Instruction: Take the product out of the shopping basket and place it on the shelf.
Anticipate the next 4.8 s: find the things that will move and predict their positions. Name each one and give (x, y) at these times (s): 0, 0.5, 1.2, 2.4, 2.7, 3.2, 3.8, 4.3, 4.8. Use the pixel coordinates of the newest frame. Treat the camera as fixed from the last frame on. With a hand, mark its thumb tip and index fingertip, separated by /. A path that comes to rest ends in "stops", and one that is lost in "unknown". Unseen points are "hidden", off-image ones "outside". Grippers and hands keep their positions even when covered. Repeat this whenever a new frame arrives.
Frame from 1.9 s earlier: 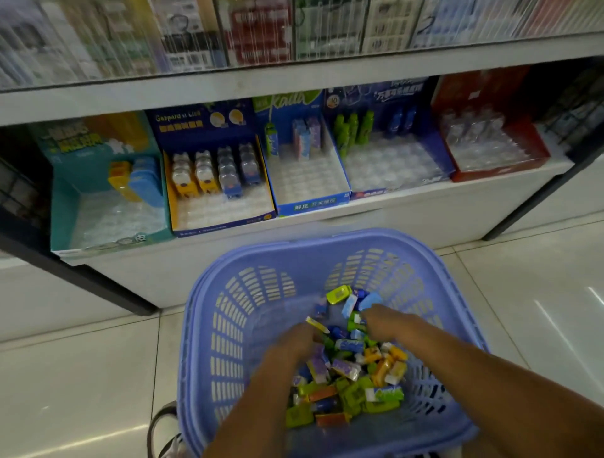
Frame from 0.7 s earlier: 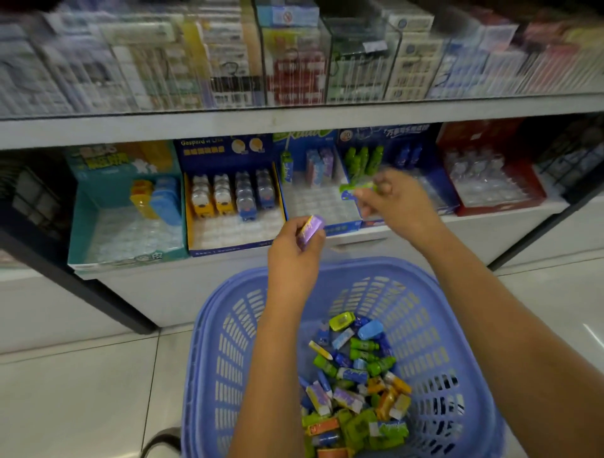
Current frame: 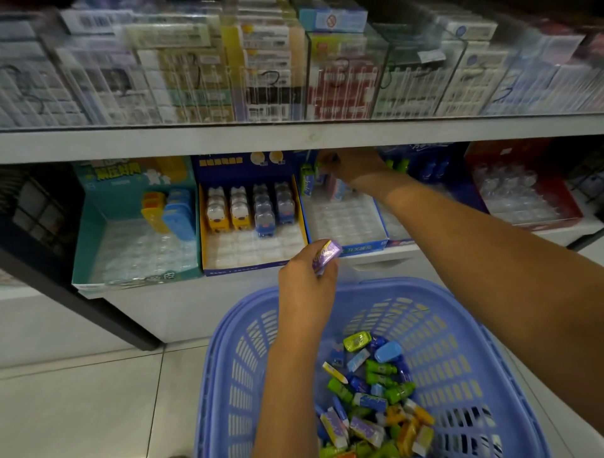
purple and yellow gum-pack eraser: (327, 255) (326, 257) (360, 202) (354, 187) stops
green gum-pack eraser: hidden hidden hidden hidden hidden hidden hidden (380, 313) (347, 171)
purple and yellow gum-pack eraser: hidden hidden hidden hidden hidden hidden hidden (358, 314) (341, 241)
purple and yellow gum-pack eraser: hidden hidden hidden hidden hidden hidden hidden (334, 317) (312, 258)
left hand: (332, 257)/(331, 238) (332, 257)/(330, 238) (368, 243)/(340, 209) (362, 267)/(354, 239) (333, 358)/(335, 353) (344, 420)/(330, 411) (337, 396)/(340, 409) (360, 317)/(359, 323) (336, 248)/(345, 244)
right hand: (322, 163)/(321, 166) (328, 169)/(328, 171) (369, 195)/(368, 190) (362, 194)/(359, 176) (364, 379)/(362, 360) (355, 418)/(367, 394) (379, 415)/(367, 381) (373, 326)/(375, 311) (360, 171)/(358, 159)

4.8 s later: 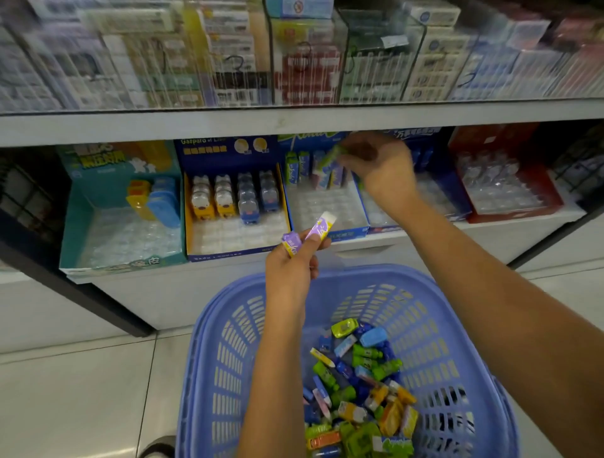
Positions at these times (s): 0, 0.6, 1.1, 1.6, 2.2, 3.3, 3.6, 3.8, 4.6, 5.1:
green gum-pack eraser: (328, 159) (306, 170) stops
purple and yellow gum-pack eraser: (321, 227) (304, 224) (305, 218) (335, 227) (340, 175) stops
purple and yellow gum-pack eraser: (292, 244) (281, 239) (281, 237) (304, 235) (289, 241) (357, 171) (348, 173) (347, 179) (343, 185) (343, 185)
left hand: (316, 234)/(323, 229) (301, 235)/(306, 225) (301, 230)/(306, 217) (327, 229)/(318, 235) (289, 214)/(314, 234) (335, 218)/(329, 202) (344, 250)/(327, 214) (345, 251)/(327, 214) (344, 282)/(347, 280) (317, 378)/(328, 362)
right hand: (340, 159)/(338, 147) (306, 161)/(306, 157) (313, 171)/(307, 177) (324, 242)/(324, 226) (344, 173)/(346, 163) (361, 173)/(369, 160) (355, 168)/(355, 158) (353, 175)/(354, 164) (359, 292)/(361, 289) (363, 369)/(365, 342)

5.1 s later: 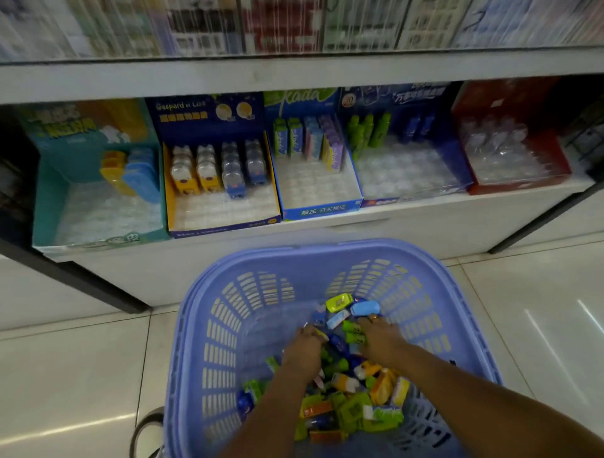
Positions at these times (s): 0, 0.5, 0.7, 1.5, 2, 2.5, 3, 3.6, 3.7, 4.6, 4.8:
green bottle-shaped eraser: hidden hidden hidden (332, 318) (322, 242) (326, 183) (380, 133) (370, 142) stops
green bottle-shaped eraser: hidden hidden hidden (312, 294) (304, 224) (285, 192) (316, 196) (331, 198) (332, 196) (390, 134) (394, 135)
green bottle-shaped eraser: hidden hidden hidden hidden (267, 243) (253, 213) (284, 214) (298, 213) (298, 211) (308, 214) (324, 227)
left hand: (310, 351)/(323, 336) (308, 341)/(304, 340) (310, 328)/(301, 342) (332, 305)/(328, 310) (299, 231)/(306, 217) (282, 202)/(280, 185) (312, 204)/(316, 192) (325, 201)/(330, 194) (324, 199)/(331, 193) (332, 196)/(344, 215) (313, 194)/(339, 213)
right hand: (357, 342)/(359, 316) (359, 340)/(358, 311) (357, 339)/(348, 315) (333, 326)/(326, 302) (329, 241)/(331, 221) (337, 177)/(335, 164) (391, 129)/(388, 111) (373, 136)/(366, 119) (375, 138)/(369, 120) (391, 137)/(393, 116) (396, 135)/(398, 115)

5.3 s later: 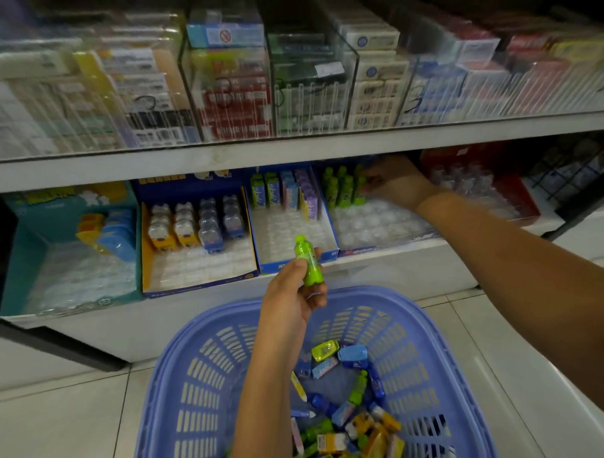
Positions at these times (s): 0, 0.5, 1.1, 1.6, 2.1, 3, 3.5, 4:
green bottle-shaped eraser: (308, 262) (316, 261) (340, 201) stops
green bottle-shaped eraser: (359, 388) (359, 388) (359, 388) (359, 388) (359, 388) (360, 397) (362, 365) (364, 321)
left hand: (303, 259)/(322, 253) (324, 268)/(311, 257) (319, 278)/(296, 243) (315, 285)/(300, 246) (329, 401)/(329, 392) (314, 399)/(316, 389) (324, 379)/(313, 393) (349, 339)/(353, 340)
right hand: (362, 194)/(361, 174) (318, 237)/(323, 242) (340, 198)/(351, 192) (329, 201)/(348, 210) (350, 361)/(347, 355) (363, 409)/(374, 386) (362, 413)/(368, 396) (351, 340)/(353, 337)

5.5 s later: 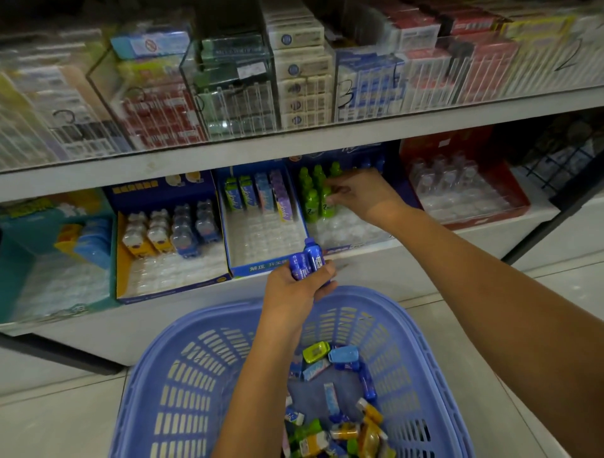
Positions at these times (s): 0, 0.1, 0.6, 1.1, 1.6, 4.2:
blue bottle-shaped eraser: (314, 254) (315, 253) (337, 249) (373, 222) (398, 176) hidden
blue bottle-shaped eraser: (299, 266) (299, 266) (317, 263) (346, 244) (362, 225) (355, 172)
left hand: (330, 264)/(325, 259) (330, 262)/(324, 257) (357, 265)/(334, 263) (381, 241)/(369, 230) (381, 217)/(365, 212) (368, 258)/(355, 222)
right hand: (327, 199)/(325, 180) (326, 200)/(326, 182) (335, 251)/(325, 241) (394, 213)/(381, 205) (401, 173)/(404, 158) (354, 164)/(348, 153)

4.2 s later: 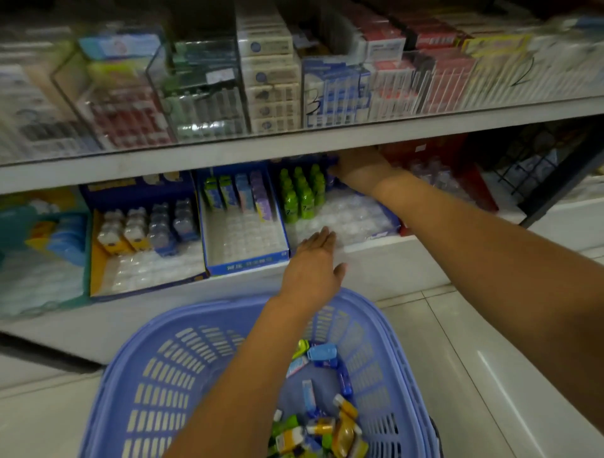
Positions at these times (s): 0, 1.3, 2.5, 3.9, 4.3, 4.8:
blue bottle-shaped eraser: hidden (321, 368) (309, 304) (350, 181) (354, 190) (351, 180)
pair of blue bottle-shaped erasers: hidden hidden (290, 332) (289, 262) (291, 259) (301, 258)
left hand: (344, 258)/(333, 223) (305, 419)/(318, 407) (306, 333)/(304, 335) (305, 262)/(310, 259) (305, 259)/(311, 256) (313, 258)/(319, 257)
right hand: (332, 167)/(327, 156) (322, 364)/(330, 361) (303, 318)/(302, 298) (356, 181)/(349, 165) (350, 188)/(345, 177) (355, 179)/(343, 169)

